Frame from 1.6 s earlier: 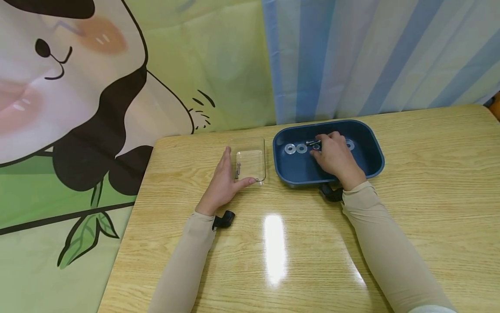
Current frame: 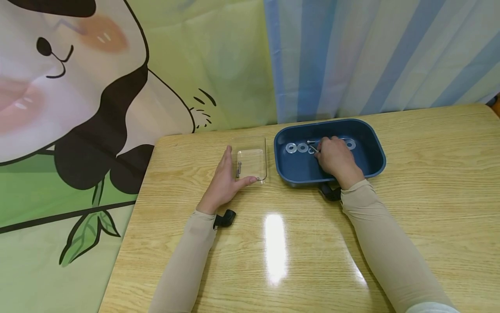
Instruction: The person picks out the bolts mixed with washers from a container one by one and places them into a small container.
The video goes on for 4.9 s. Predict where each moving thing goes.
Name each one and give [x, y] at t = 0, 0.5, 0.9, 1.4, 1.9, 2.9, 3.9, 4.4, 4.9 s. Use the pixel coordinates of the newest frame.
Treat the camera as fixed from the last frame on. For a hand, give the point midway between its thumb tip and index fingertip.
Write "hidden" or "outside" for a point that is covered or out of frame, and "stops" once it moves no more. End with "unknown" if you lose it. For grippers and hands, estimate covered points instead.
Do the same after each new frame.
silver bolt: [314, 149] [313, 146] [313, 143] [310, 141] [306, 142] [294, 143] [275, 156] [268, 160] [263, 163]
right hand: [317, 152] [316, 149] [316, 145] [313, 144] [309, 144] [297, 146] [276, 159] [270, 164] [264, 167]

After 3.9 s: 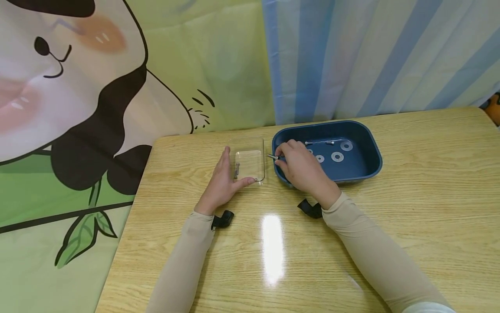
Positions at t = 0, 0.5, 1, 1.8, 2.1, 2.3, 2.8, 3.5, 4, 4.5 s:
silver bolt: [273, 156] [267, 161] [261, 164] [257, 166] [257, 169] [257, 169] [261, 169] [242, 171] stops
right hand: [274, 160] [268, 164] [262, 168] [258, 169] [257, 170] [257, 170] [258, 171] [259, 169] [263, 164] [267, 160]

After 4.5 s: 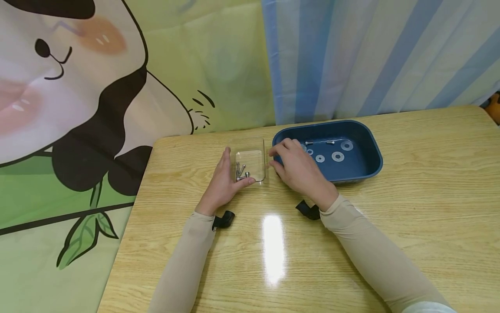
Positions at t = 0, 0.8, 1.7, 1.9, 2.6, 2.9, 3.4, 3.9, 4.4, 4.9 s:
right hand: [267, 160] [281, 150] [300, 141] [303, 140] [312, 143] [315, 146] [322, 140] [329, 128] [328, 135] [329, 139]

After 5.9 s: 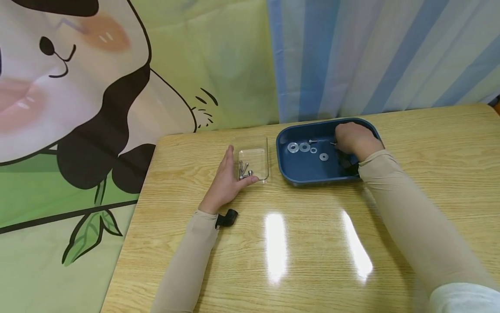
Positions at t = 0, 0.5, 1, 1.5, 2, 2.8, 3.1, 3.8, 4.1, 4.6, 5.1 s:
silver bolt: [334, 143] [333, 144] [329, 140] [322, 135] [314, 139] [295, 148] [289, 150] [274, 158] [266, 160] [261, 164] [258, 168]
right hand: [337, 148] [337, 148] [334, 142] [324, 137] [314, 140] [295, 149] [289, 151] [273, 159] [267, 161] [261, 165] [259, 168]

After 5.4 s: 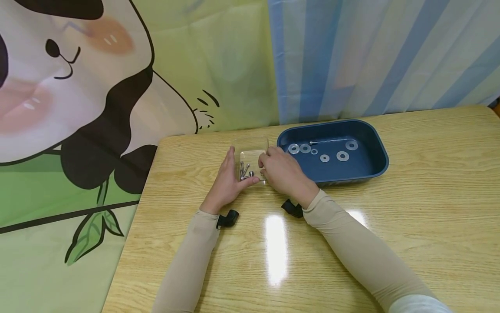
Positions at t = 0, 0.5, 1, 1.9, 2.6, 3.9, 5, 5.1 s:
silver bolt: [314, 142] [314, 142] [314, 142] hidden hidden hidden [314, 154] [314, 154]
right hand: [260, 170] [258, 166] [265, 162] [280, 150] [295, 146] [308, 146] [312, 154] [312, 154]

